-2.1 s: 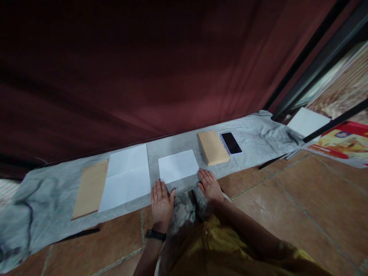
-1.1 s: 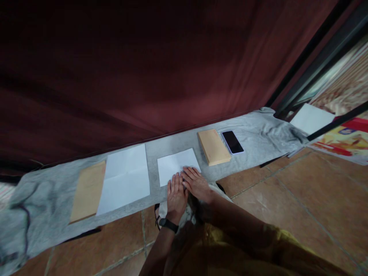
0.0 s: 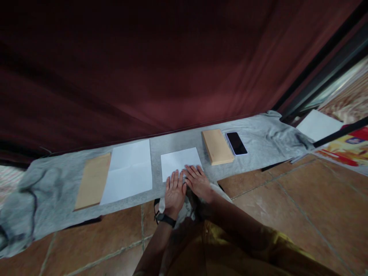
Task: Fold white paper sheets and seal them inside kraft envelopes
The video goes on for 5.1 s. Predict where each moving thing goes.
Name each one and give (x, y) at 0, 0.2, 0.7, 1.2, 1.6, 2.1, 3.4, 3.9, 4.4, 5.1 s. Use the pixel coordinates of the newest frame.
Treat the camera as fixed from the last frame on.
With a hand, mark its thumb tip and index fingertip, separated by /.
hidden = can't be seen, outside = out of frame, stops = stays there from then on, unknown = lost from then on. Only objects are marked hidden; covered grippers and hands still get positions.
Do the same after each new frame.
folded white paper sheet: (181, 164) (181, 164) (181, 164) (181, 164) (181, 164) (181, 164) (181, 164) (180, 164) (175, 169) (176, 172)
left hand: (184, 185)/(182, 173) (184, 186)/(180, 174) (181, 188)/(176, 176) (191, 187)/(188, 175) (191, 187)/(190, 174) (187, 190)/(186, 176) (169, 186)/(166, 176) (166, 175)/(164, 173) (169, 183)/(166, 183) (190, 184)/(187, 182)
right hand: (186, 180)/(182, 172) (188, 181)/(185, 172) (197, 182)/(196, 170) (199, 182)/(197, 170) (193, 183)/(190, 173) (190, 185)/(188, 175) (200, 182)/(197, 172) (201, 182)/(198, 172) (201, 182)/(198, 171) (198, 184)/(190, 172)

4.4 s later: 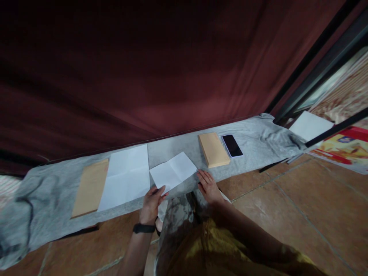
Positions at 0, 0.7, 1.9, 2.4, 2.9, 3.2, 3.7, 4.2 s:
left hand: (167, 187)/(164, 187) (188, 188)/(184, 185) (152, 186)/(150, 181) (165, 179)/(165, 183) (169, 180)/(167, 184) (168, 175)/(165, 177) (167, 176)/(164, 173) (184, 182)/(180, 172)
right hand: (199, 185)/(196, 174) (195, 187)/(188, 175) (195, 161)/(192, 165) (186, 161)/(186, 165) (188, 167)/(186, 158) (187, 181)/(182, 174) stops

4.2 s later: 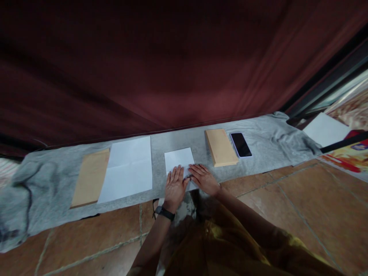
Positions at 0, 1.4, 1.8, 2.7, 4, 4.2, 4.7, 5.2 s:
left hand: (188, 180)/(184, 168) (179, 198)/(175, 177) (174, 190)/(173, 176) (166, 186)/(174, 176) (173, 174)/(170, 178) (171, 174)/(170, 173) (171, 166)/(169, 166) (172, 171)/(168, 166)
right hand: (192, 179)/(187, 171) (200, 182)/(192, 172) (200, 175)/(190, 169) (201, 176)/(194, 172) (197, 170)/(197, 170) (197, 169)/(195, 168) (198, 162)/(197, 164) (201, 168)/(195, 163)

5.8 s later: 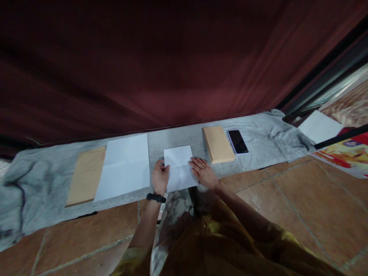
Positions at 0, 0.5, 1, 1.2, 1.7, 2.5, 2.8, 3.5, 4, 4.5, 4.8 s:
left hand: (168, 167)/(164, 161) (186, 171)/(184, 161) (186, 172)/(181, 161) (186, 173)/(182, 162) (186, 174)/(182, 163) (167, 186)/(174, 176) (170, 183)/(170, 177) (169, 171)/(167, 168) stops
right hand: (192, 171)/(188, 163) (191, 170)/(188, 162) (187, 160)/(186, 152) (188, 159)/(186, 151) (198, 184)/(193, 173) (197, 172)/(190, 166) (196, 171)/(194, 175) (197, 165)/(196, 158) (196, 165)/(195, 158) stops

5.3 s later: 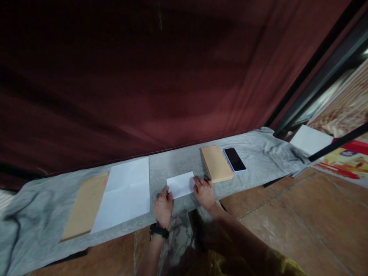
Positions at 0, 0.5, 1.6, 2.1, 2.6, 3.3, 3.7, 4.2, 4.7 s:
left hand: (169, 194)/(168, 189) (169, 194)/(168, 189) (169, 194)/(168, 189) (171, 195)/(170, 189) (194, 202)/(190, 190) (198, 204)/(192, 190) (195, 205)/(190, 191) (187, 208)/(180, 195) (189, 207)/(179, 195)
right hand: (196, 186)/(193, 179) (195, 186)/(193, 179) (195, 183)/(193, 176) (195, 184)/(193, 177) (194, 184)/(193, 177) (195, 184)/(193, 177) (188, 193)/(185, 185) stops

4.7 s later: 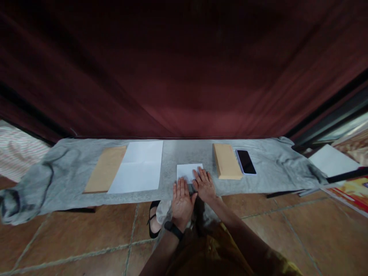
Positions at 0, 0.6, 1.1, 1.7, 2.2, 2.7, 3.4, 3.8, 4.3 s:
left hand: (194, 194)/(187, 181) (196, 196)/(194, 182) (194, 195)/(193, 183) (189, 192)/(183, 179) (190, 185)/(186, 183) (188, 182)/(184, 180) (187, 187)/(187, 182) (195, 198)/(191, 184) (196, 199)/(194, 185)
right hand: (195, 182)/(194, 172) (202, 181)/(201, 171) (197, 168)/(195, 162) (202, 168)/(200, 169) (202, 181)/(202, 178) (205, 180)/(204, 173) (190, 178)/(185, 171) (188, 177)/(183, 170) (187, 172)/(183, 165)

